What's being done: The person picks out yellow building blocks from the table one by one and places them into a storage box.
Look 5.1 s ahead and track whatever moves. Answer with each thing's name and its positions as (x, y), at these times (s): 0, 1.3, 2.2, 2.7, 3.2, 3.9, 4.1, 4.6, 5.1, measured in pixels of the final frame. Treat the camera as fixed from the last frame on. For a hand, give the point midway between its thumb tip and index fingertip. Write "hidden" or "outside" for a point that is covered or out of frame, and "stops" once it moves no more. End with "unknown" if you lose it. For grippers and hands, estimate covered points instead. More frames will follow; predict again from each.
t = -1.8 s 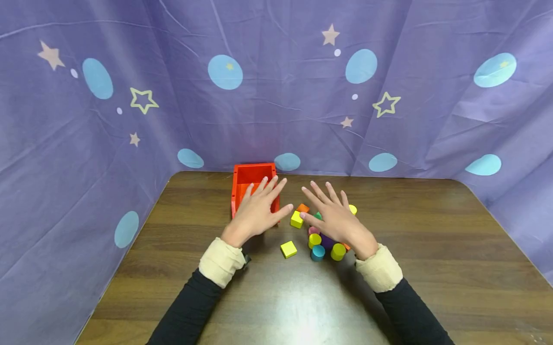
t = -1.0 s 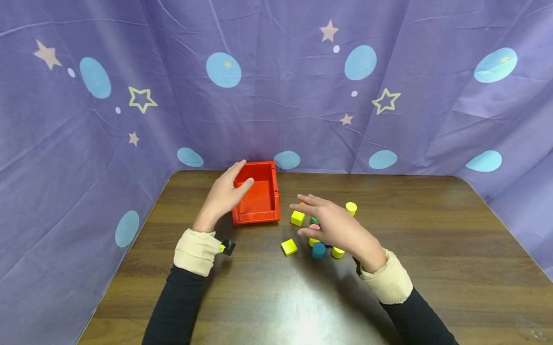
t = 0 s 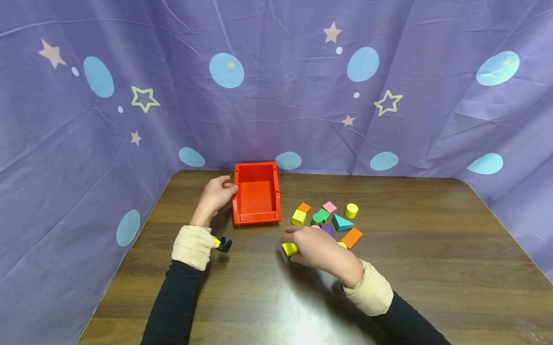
flat yellow square block: (289, 249) hidden hidden (288, 239) (296, 221) (296, 212) (297, 210) (303, 196) (299, 173)
right hand: (280, 253) (278, 251) (279, 251) (279, 241) (285, 223) (283, 213) (283, 210) (291, 198) (287, 176)

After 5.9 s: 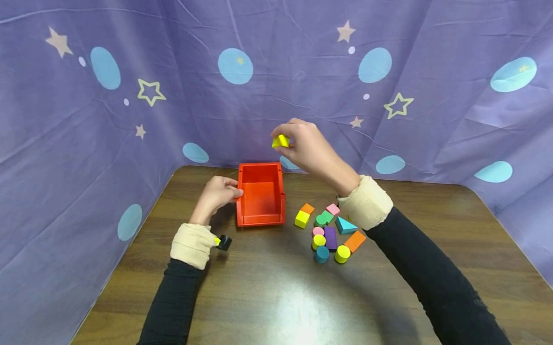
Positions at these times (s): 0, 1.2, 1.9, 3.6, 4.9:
flat yellow square block: (281, 142) (254, 147) hidden hidden hidden
right hand: (268, 146) (246, 151) (251, 164) unknown

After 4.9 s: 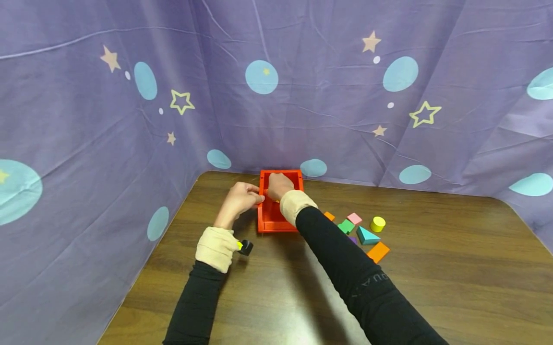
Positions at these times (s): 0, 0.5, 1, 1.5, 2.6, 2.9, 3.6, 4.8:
right hand: (265, 191) (267, 193) (267, 192) (267, 193) (273, 180) (274, 178) (285, 172) (312, 199)

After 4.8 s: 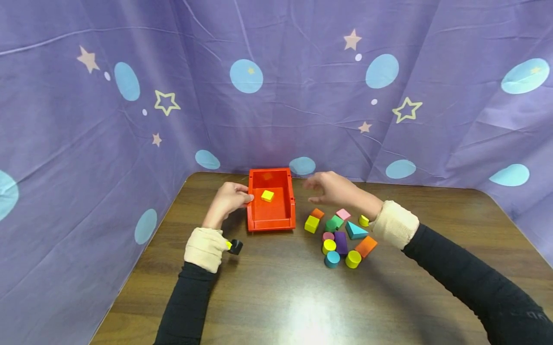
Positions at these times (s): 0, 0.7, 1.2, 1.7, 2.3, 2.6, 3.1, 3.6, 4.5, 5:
right hand: (299, 196) (301, 215) (301, 225) (301, 226) (300, 228) (299, 229) (298, 229) (298, 228) (297, 227) (299, 217)

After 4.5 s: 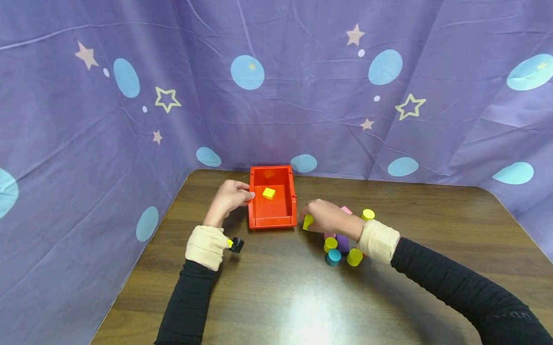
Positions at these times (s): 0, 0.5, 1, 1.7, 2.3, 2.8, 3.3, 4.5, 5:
thick yellow square block: (308, 222) (310, 213) (307, 197) (294, 185) (277, 180) (270, 185) (267, 188) (260, 204) (258, 207)
right hand: (299, 225) (301, 215) (297, 201) (284, 186) (267, 183) (262, 187) (259, 192) (255, 204) (256, 208)

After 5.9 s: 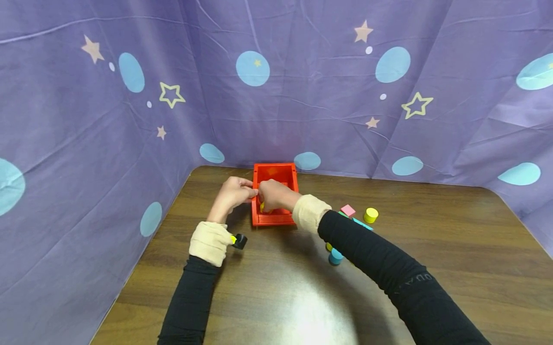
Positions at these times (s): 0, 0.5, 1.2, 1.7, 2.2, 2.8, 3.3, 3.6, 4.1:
right hand: (258, 207) (258, 208) (259, 208) (260, 205) (263, 202) (275, 197) (293, 200) (305, 205) (315, 215)

